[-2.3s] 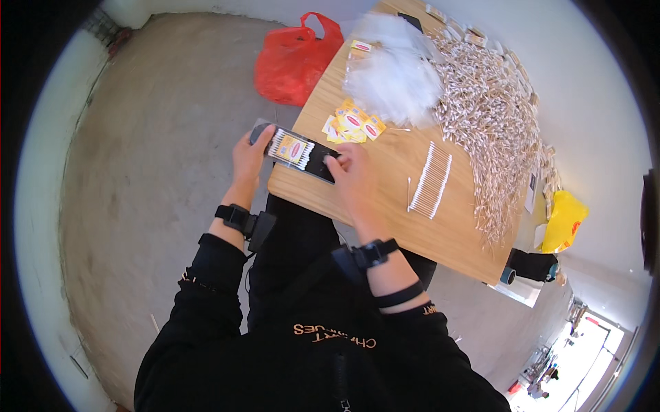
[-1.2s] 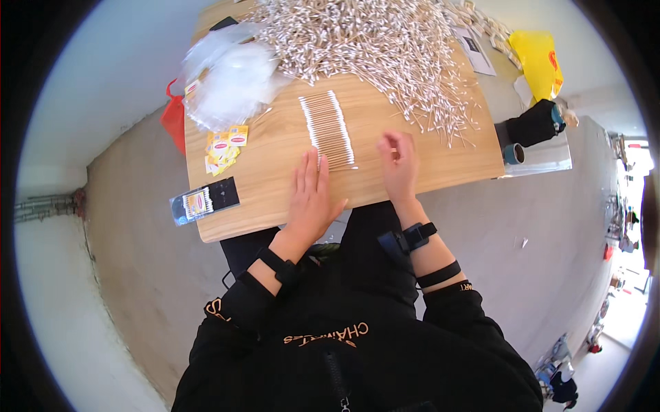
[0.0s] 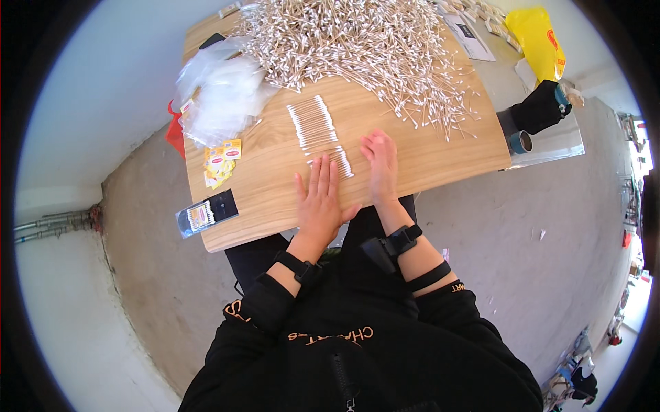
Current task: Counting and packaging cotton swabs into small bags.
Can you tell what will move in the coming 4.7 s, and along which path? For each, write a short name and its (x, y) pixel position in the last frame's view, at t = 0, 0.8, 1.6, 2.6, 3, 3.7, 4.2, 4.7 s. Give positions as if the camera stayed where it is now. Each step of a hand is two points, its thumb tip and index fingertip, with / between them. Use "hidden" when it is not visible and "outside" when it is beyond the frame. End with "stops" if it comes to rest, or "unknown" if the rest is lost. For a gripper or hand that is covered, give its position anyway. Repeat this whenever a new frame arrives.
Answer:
bunch of cotton swabs: (332, 163) (332, 170) hidden (233, 202) (231, 204) (223, 206) (215, 213) hidden
left hand: (358, 205)/(331, 163) (360, 216)/(323, 162) (260, 215)/(235, 188) (198, 209)/(173, 210) (193, 204)/(203, 204) (194, 206)/(201, 206) stops
right hand: (384, 139)/(377, 131) (350, 147)/(338, 135) (236, 185)/(241, 166) (239, 174)/(229, 159) (237, 176)/(227, 162) (226, 182)/(214, 169) (224, 194)/(225, 176) (199, 208)/(204, 189)

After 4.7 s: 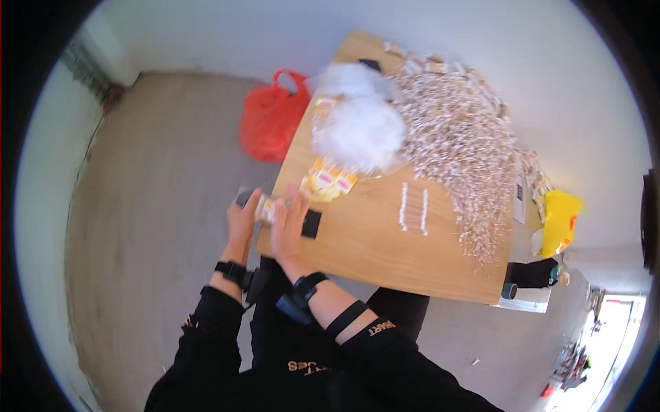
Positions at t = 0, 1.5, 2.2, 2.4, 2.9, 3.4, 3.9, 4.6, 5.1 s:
bunch of cotton swabs: (414, 219) (408, 215) (413, 228) (409, 232) (418, 240) (408, 234) (409, 239) (406, 237) (403, 239)
left hand: (258, 191)/(259, 194) (411, 258)/(413, 218) (417, 257)/(415, 215) (412, 262)/(412, 221) (413, 272)/(417, 228) (410, 268)/(410, 226) (408, 270)/(411, 231) (395, 274)/(405, 225) (403, 277)/(404, 226)
right hand: (281, 202)/(291, 186) (441, 246)/(445, 238) (446, 247)/(448, 238) (450, 248)/(448, 238) (446, 217)/(462, 212) (521, 157)/(533, 149) (466, 203)/(462, 197) (437, 233)/(432, 220) (417, 223)/(419, 220)

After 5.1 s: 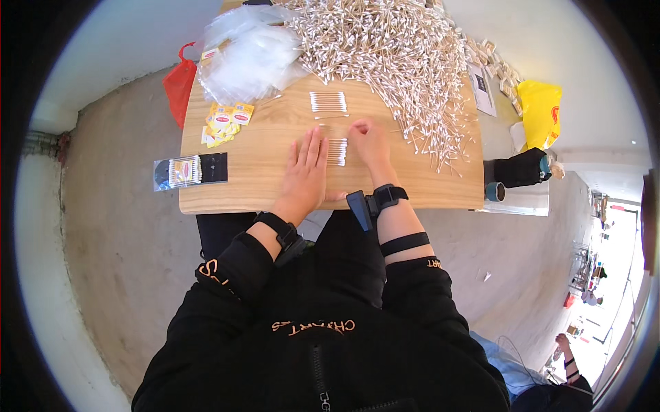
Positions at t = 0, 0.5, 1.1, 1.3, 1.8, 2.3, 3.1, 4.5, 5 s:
clear plastic bag with yellow label: (178, 172) (178, 172) (178, 172) (178, 172) (178, 172) (178, 172) (197, 170) (185, 170) (187, 167)
bunch of cotton swabs: (332, 152) (327, 156) hidden hidden hidden (221, 166) (219, 167) hidden hidden
left hand: (347, 195)/(327, 137) (335, 200)/(318, 141) (257, 188)/(239, 150) (248, 187)/(229, 153) (250, 187)/(224, 151) (185, 174)/(152, 161) (179, 158)/(185, 160) (176, 157)/(179, 160) (173, 160)/(148, 158)
right hand: (350, 132)/(353, 129) (359, 137)/(350, 125) (239, 148)/(255, 127) (233, 150)/(247, 127) (231, 142)/(230, 114) (237, 138)/(233, 117) (232, 139)/(225, 119) (184, 160)/(200, 139) (344, 132)/(341, 126)

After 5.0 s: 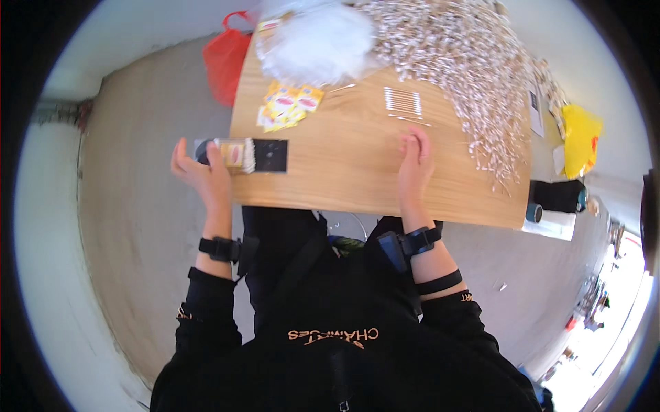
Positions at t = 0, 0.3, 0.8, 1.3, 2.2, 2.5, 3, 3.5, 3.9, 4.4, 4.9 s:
bunch of cotton swabs: (403, 101) (403, 101) (396, 139) (397, 146) hidden hidden (342, 159) (347, 154) (343, 157) (288, 154) (279, 156)
left hand: (213, 145)/(181, 141) (393, 147)/(388, 98) (400, 174)/(395, 128) (385, 189)/(391, 130) (356, 182)/(353, 141) (342, 182)/(335, 140) (355, 194)/(333, 140) (362, 190)/(338, 135) (343, 191)/(330, 139) (302, 184)/(275, 136) (301, 187)/(268, 136)
right hand: (408, 137)/(404, 129) (427, 143)/(427, 133) (438, 148)/(439, 137) (437, 143)/(425, 125) (367, 143)/(364, 128) (341, 140)/(347, 127) (354, 140)/(358, 124) (383, 126)/(384, 119) (342, 139)/(337, 126) (306, 136)/(314, 117) (290, 127)/(290, 105)

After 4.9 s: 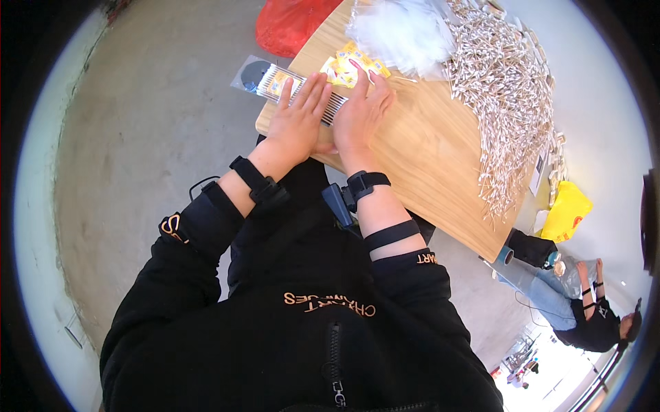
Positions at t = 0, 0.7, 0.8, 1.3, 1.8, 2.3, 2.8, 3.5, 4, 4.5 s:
clear plastic bag with yellow label: (272, 81) (280, 87) (281, 86) (281, 88) (285, 88) (271, 80) (269, 82) (263, 80) (261, 79) (283, 80)
bunch of cotton swabs: (330, 108) (319, 104) (320, 102) (309, 98) (310, 100) hidden hidden hidden hidden hidden
left hand: (334, 146)/(329, 85) (270, 67)/(258, 73) (271, 62)/(271, 72) (269, 65)/(272, 72) (272, 64)/(273, 74) (273, 68)/(278, 71) (255, 63)/(262, 69) (256, 64)/(259, 69) (254, 65)/(260, 71) (237, 77)/(241, 85)
right hand: (353, 88)/(363, 70) (344, 87)/(350, 70) (345, 86)/(351, 68) (328, 81)/(329, 61) (344, 88)/(359, 72) (305, 80)/(326, 69) (299, 81)/(320, 71) (286, 71)/(309, 61) (276, 69)/(304, 57) (312, 73)/(319, 65)

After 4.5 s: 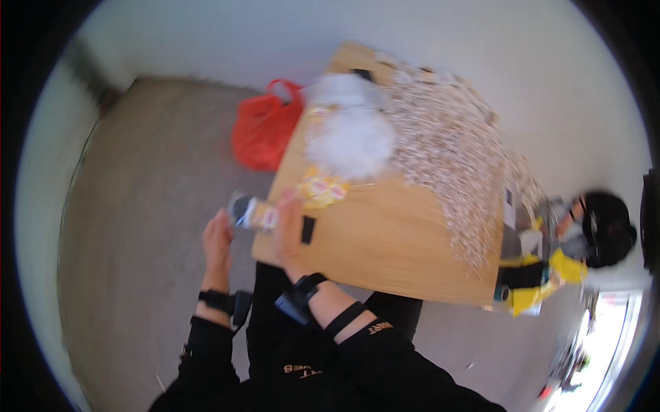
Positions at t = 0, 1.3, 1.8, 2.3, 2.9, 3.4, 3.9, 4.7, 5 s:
clear plastic bag with yellow label: (258, 213) (229, 220) (317, 269) (359, 270) (379, 251) (377, 247) (376, 243) (389, 263) (387, 266)
left hand: (220, 213)/(225, 220) (241, 214)/(241, 207) (321, 263)/(323, 261) (360, 263)/(358, 257) (380, 241)/(380, 241) (378, 241)/(379, 237) (380, 240)/(379, 232) (383, 263)/(383, 255) (379, 264)/(378, 259)
right hand: (280, 204)/(284, 193) (271, 207)/(265, 184) (343, 288)/(346, 275) (382, 289)/(388, 282) (404, 265)/(406, 261) (396, 259)/(401, 244) (386, 261)/(387, 256) (402, 264)/(404, 256) (397, 269)/(399, 263)

